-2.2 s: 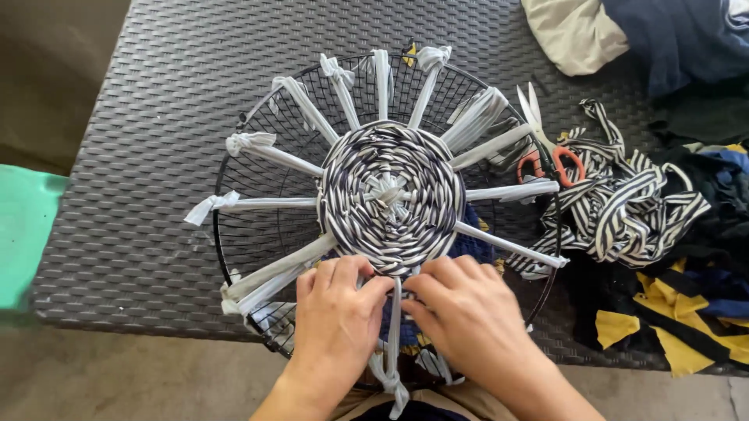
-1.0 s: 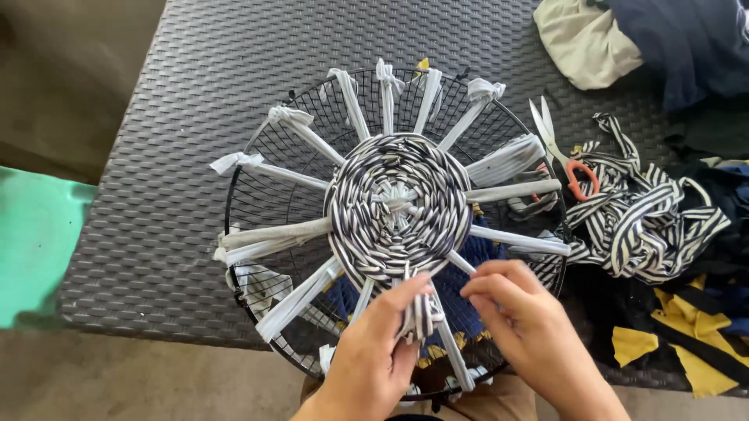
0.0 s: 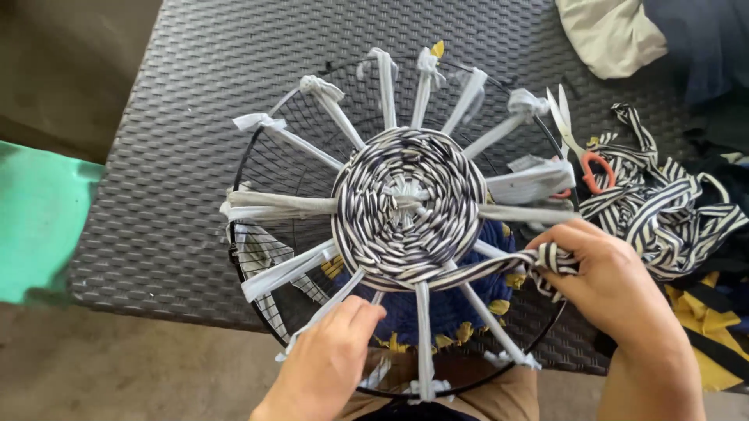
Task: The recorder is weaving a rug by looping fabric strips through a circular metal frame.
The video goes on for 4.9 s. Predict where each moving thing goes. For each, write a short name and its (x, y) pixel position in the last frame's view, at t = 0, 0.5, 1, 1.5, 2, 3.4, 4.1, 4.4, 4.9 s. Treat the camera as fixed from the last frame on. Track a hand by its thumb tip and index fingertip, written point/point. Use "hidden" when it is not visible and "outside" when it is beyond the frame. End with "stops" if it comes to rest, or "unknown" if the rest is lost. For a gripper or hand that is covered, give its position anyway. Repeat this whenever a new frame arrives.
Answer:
round wire frame with woven rug: (406, 203) (402, 192) (408, 208) (407, 201) (409, 194) (403, 183) (400, 201) (402, 203) (403, 209)
black-and-white striped fabric strip: (532, 260) (494, 286) (459, 312) (530, 250) (472, 288) (447, 302) (577, 262) (511, 298) (467, 319)
left hand: (360, 331)/(376, 314) (465, 317)/(470, 275) (430, 328)/(439, 311) (337, 292)/(322, 229) (307, 225)/(331, 192) (431, 310)/(442, 278) (338, 321)/(354, 303) (495, 339)/(493, 294) (445, 321)/(451, 317)
right hand: (540, 270)/(534, 241) (480, 310)/(483, 264) (455, 346)/(441, 291) (540, 242)/(536, 228) (459, 302)/(477, 268) (462, 314)/(449, 279) (596, 281)/(575, 245) (507, 316)/(513, 277) (485, 321)/(455, 281)

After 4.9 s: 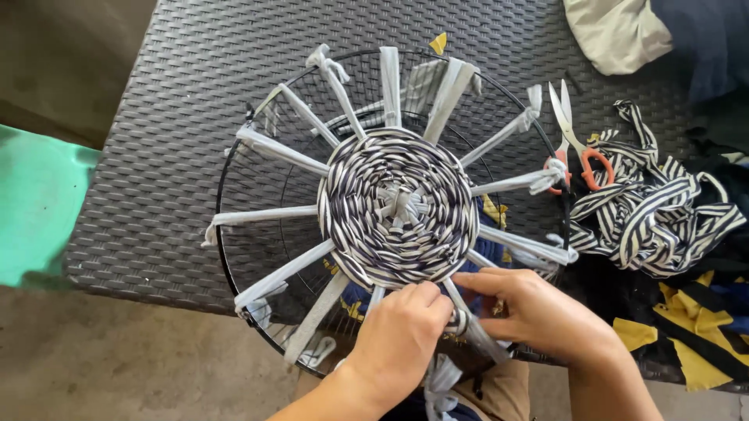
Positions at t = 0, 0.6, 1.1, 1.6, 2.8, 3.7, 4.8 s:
round wire frame with woven rug: (399, 206) (399, 205) (402, 200) (384, 194) (405, 204) (405, 195) (405, 195)
black-and-white striped fabric strip: (461, 318) (432, 318) (469, 304) (592, 213) (426, 273) (465, 289) (409, 306)
left hand: (438, 319)/(444, 315) (417, 363)/(439, 340) (377, 373)/(380, 368) (289, 363)/(310, 328) (315, 279)/(313, 277) (453, 324)/(442, 264) (403, 312)/(409, 284)
right hand: (479, 320)/(451, 280) (469, 328)/(453, 301) (506, 303)/(497, 289) (633, 229)/(633, 217) (418, 293)/(417, 237) (472, 302)/(479, 286) (438, 328)/(440, 272)

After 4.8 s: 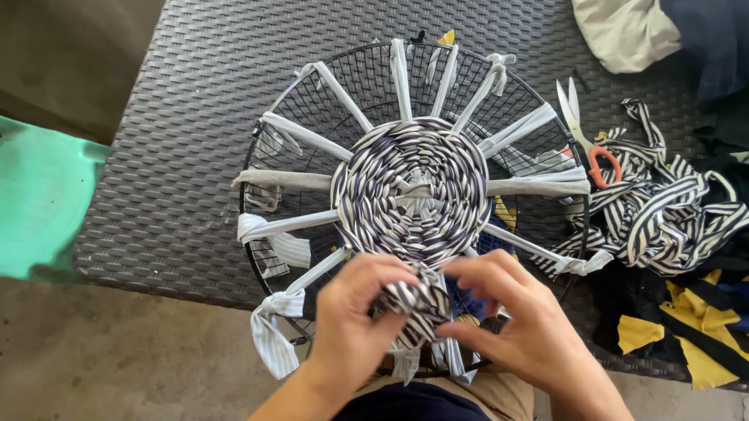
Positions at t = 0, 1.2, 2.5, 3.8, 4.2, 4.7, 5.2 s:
round wire frame with woven rug: (413, 193) (416, 189) (410, 196) (407, 201) (404, 204) (416, 178) (413, 187)
black-and-white striped fabric strip: (415, 304) (482, 282) (474, 296) (574, 230) (532, 218) (483, 294) (450, 280)
left hand: (410, 310)/(417, 283) (412, 383)/(410, 360) (442, 300)/(452, 292) (377, 296)/(373, 275) (349, 310)/(333, 248) (335, 277)/(315, 238) (310, 295)/(316, 278)
right hand: (445, 326)/(447, 270) (494, 295)/(481, 263) (486, 300)/(472, 275) (614, 221)/(626, 204) (559, 216)/(560, 175) (498, 326)/(526, 324) (489, 281)/(481, 263)

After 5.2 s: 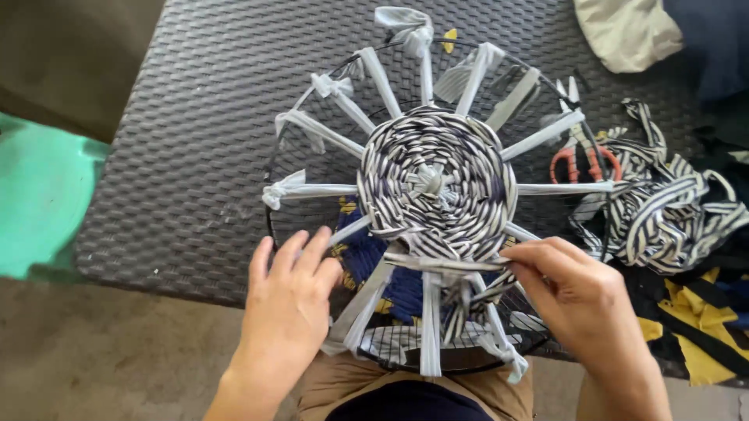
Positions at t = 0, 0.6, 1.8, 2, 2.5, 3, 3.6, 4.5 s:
black-and-white striped fabric strip: (468, 275) (459, 289) (573, 250) (545, 252) (530, 243) (483, 292) (491, 282) (478, 277)
left hand: (326, 289)/(333, 272) (451, 332)/(456, 256) (398, 303)/(395, 279) (396, 295)/(391, 269) (380, 297)/(407, 260) (318, 270)/(352, 246) (468, 295)/(484, 266) (444, 271)/(444, 257)
right hand: (507, 276)/(499, 258) (471, 306)/(469, 287) (648, 234)/(638, 208) (546, 260)/(569, 217) (501, 266)/(515, 268) (508, 306)/(501, 269) (506, 305)/(506, 255) (529, 303)/(540, 292)

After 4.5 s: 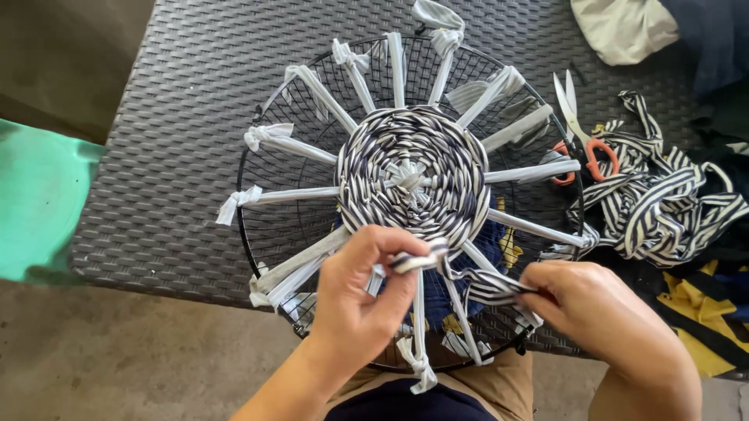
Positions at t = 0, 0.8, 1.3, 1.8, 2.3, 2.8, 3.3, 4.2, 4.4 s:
black-and-white striped fabric strip: (462, 272) (447, 281) (430, 271) (414, 294) (411, 293) (595, 204) (458, 270) (490, 280) (493, 280)
left hand: (423, 267)/(423, 253) (441, 316)/(448, 313) (433, 347)/(447, 327) (416, 365)/(387, 366) (407, 350)/(378, 350) (389, 331)/(360, 338) (351, 276)/(326, 228) (347, 253)/(342, 221) (371, 288)/(370, 245)
right hand: (516, 299)/(527, 287) (473, 300)/(471, 281) (464, 303)/(455, 277) (549, 256)/(536, 264) (423, 314)/(418, 305) (655, 215)/(664, 213) (428, 307)/(437, 276) (493, 283)/(501, 278) (507, 265)/(511, 277)

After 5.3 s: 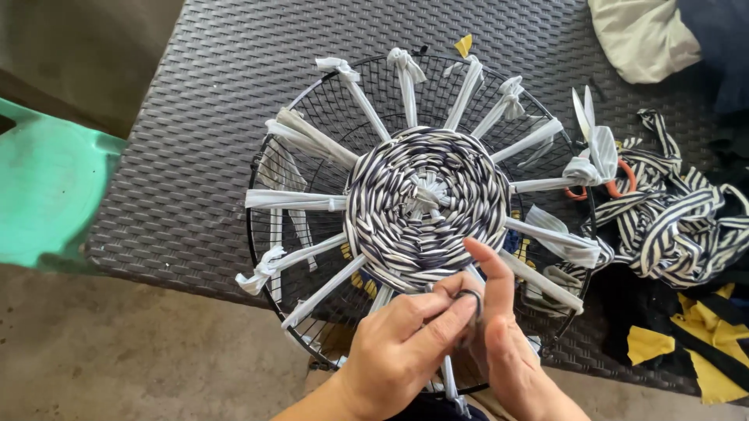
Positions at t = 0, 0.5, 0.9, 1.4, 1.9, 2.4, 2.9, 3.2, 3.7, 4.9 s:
black-and-white striped fabric strip: (468, 306) (434, 317) (519, 273) (533, 297) (470, 325) (475, 316) (532, 282) (507, 314) (455, 332) (501, 309)
left hand: (460, 338)/(473, 304) (414, 333)/(415, 323) (374, 318)/(384, 291) (414, 306)/(405, 280) (462, 336)/(470, 316) (426, 354)/(434, 309) (349, 308)/(375, 270) (468, 345)/(465, 300) (440, 350)/(461, 320) (410, 339)/(385, 330)
right hand: (500, 315)/(470, 244) (425, 344)/(420, 302) (530, 275)/(529, 253) (532, 304)/(537, 271) (480, 321)/(480, 302) (497, 322)/(477, 294) (556, 289)/(539, 264) (510, 329)/(528, 307) (456, 350)/(451, 315) (523, 298)/(531, 291)

